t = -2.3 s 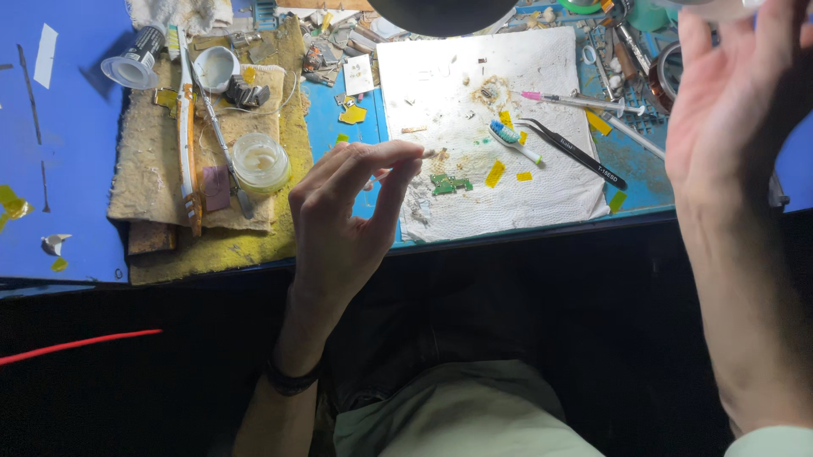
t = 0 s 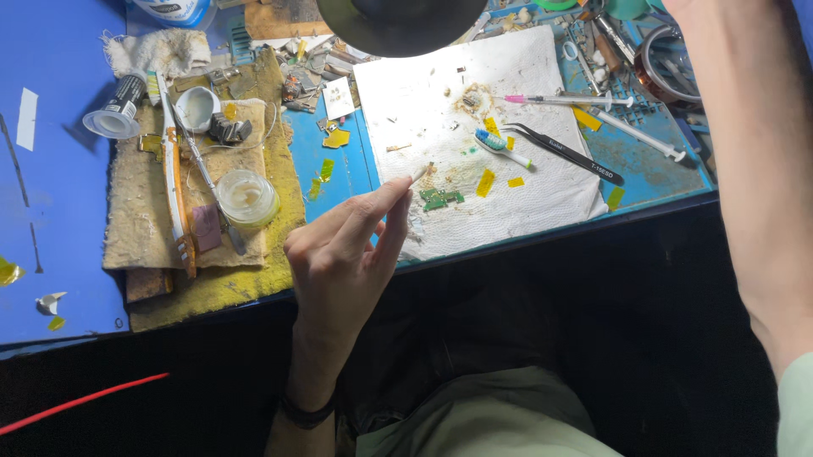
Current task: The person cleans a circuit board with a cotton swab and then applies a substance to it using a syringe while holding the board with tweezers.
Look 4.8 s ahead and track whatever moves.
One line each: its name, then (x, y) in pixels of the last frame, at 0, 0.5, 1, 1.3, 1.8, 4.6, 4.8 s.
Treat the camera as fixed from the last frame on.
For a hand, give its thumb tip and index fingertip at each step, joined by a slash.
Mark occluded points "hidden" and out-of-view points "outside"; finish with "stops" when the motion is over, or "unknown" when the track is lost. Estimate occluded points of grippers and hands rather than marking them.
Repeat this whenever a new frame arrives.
white cotton swab: (409, 185) (407, 174) (411, 193) (479, 179) (578, 159) hidden (593, 231)
small green circuit board: (441, 199) (441, 199) (441, 199) (441, 199) (439, 193) (494, 239) (538, 267)
left hand: (406, 192)/(409, 183) (402, 186)/(402, 181) (412, 202)/(397, 204) (444, 224)/(433, 200) (428, 204)/(410, 159) (487, 312)/(448, 281) (449, 288)/(430, 274)

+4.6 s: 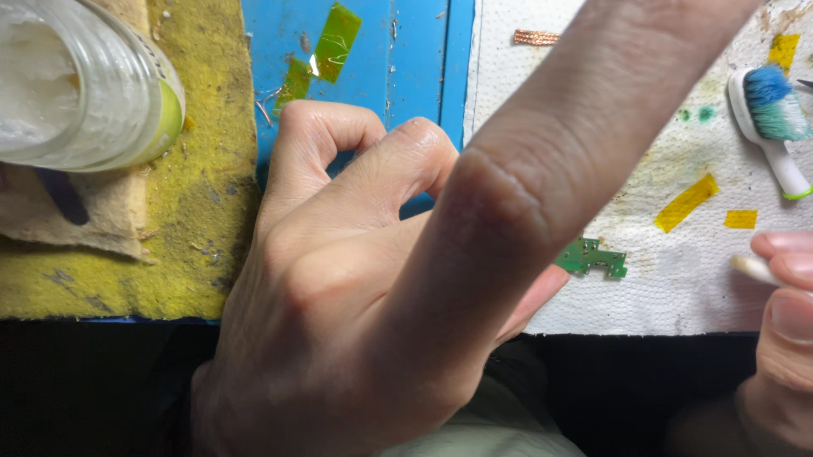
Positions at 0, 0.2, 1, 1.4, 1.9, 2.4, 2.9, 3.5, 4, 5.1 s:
white cotton swab: hidden (751, 306) (709, 306) (707, 313) (705, 282) (657, 288) (644, 292) (645, 291) (641, 289) (625, 300)
small green circuit board: (584, 255) (582, 253) (581, 250) (576, 249) (581, 248) (570, 258) (581, 288) (573, 287) stops
left hand: (535, 378)/(508, 348) (459, 239)/(443, 220) (409, 249)/(391, 233) (396, 232)/(377, 215) (392, 200)/(373, 182) (555, 277)/(524, 237) (578, 297)/(554, 269) stops

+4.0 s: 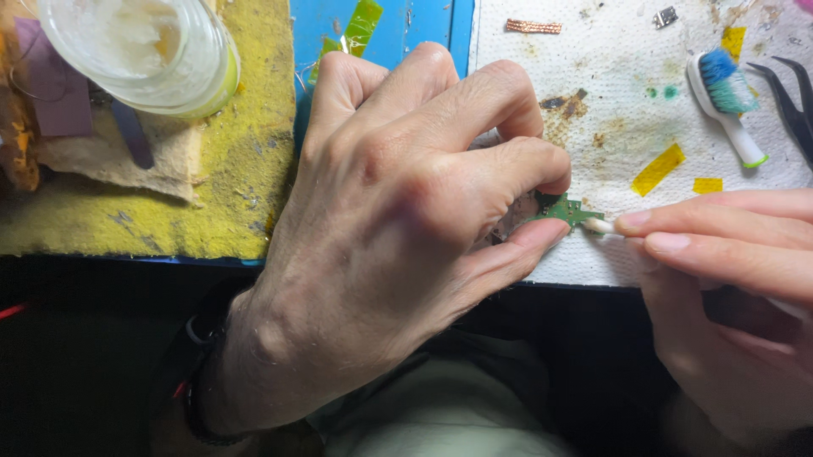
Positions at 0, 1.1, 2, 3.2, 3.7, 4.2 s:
white cotton swab: (629, 236) (615, 244) (615, 249) (635, 236) (630, 237) (638, 233)
right hand: (651, 228)/(667, 251) (628, 227)/(644, 253) (625, 232)/(639, 254) (648, 218)/(662, 244) (644, 222)/(657, 250) (649, 220)/(666, 245)

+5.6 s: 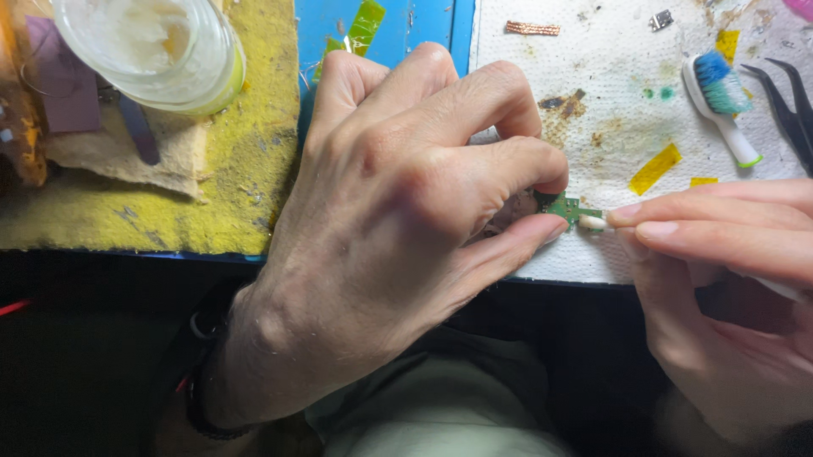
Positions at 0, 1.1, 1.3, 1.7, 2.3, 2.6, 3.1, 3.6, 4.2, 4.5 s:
white cotton swab: (625, 232) (636, 238) (650, 232) (637, 241) (628, 228) (633, 231) (634, 227) (637, 227) (626, 232) (636, 229)
right hand: (639, 217)/(651, 240) (646, 222)/(665, 250) (652, 215)/(678, 243) (642, 222)/(664, 244) (641, 211)/(653, 236) (647, 208)/(660, 235) (640, 207)/(658, 230) stops

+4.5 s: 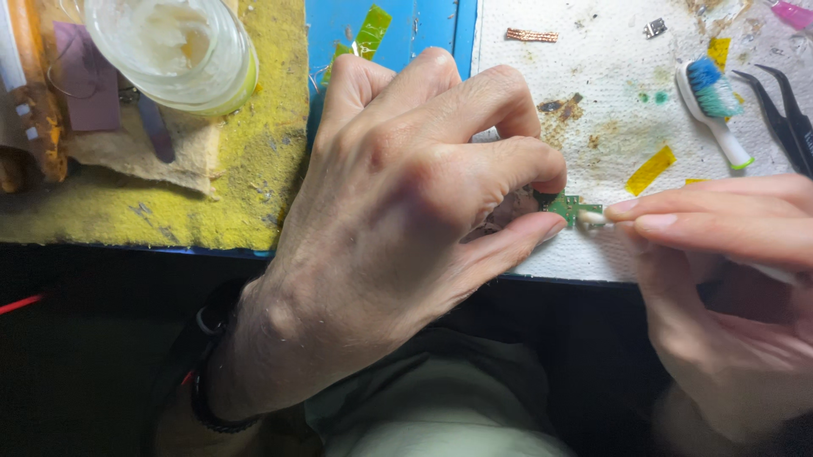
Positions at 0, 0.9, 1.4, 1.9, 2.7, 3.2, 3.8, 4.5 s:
white cotton swab: (628, 228) (619, 230) (613, 228) (610, 236) (621, 229) (624, 225) (643, 224) outside
small green circuit board: (568, 207) (563, 207) (560, 207) (564, 207) (565, 208) (565, 206) (572, 212) (594, 221)
left hand: (561, 226)/(542, 188) (557, 220)/(539, 188) (562, 218)/(535, 192) (558, 221)/(538, 187) (558, 226)/(537, 191) (558, 220)/(536, 192) (561, 225)/(545, 188) (568, 236)/(578, 191)
right hand: (633, 203)/(647, 229) (630, 204)/(646, 230) (616, 207)/(632, 237) (624, 211)/(634, 235) (626, 209)/(644, 233) (626, 205)/(646, 231) (654, 193)/(678, 225) outside

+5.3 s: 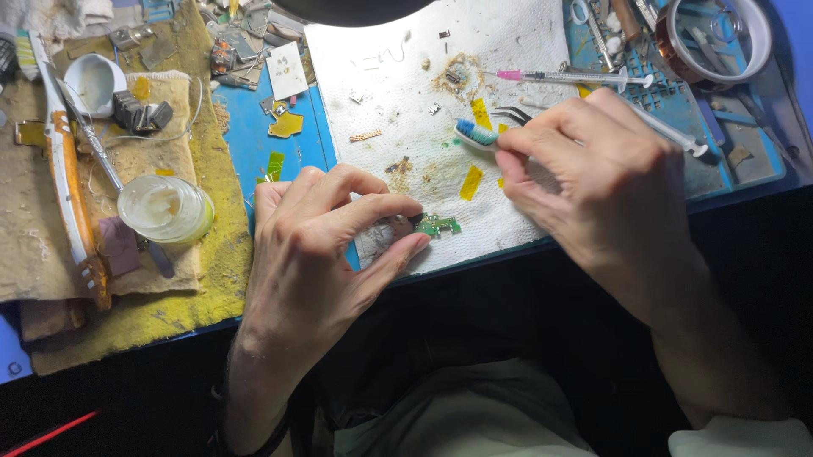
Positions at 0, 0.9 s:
toothbrush head with blue bristles: (488, 137) (544, 110)
black curved tweezers: (523, 117) (604, 150)
right hand: (506, 141)/(513, 138) (576, 149)/(576, 115)

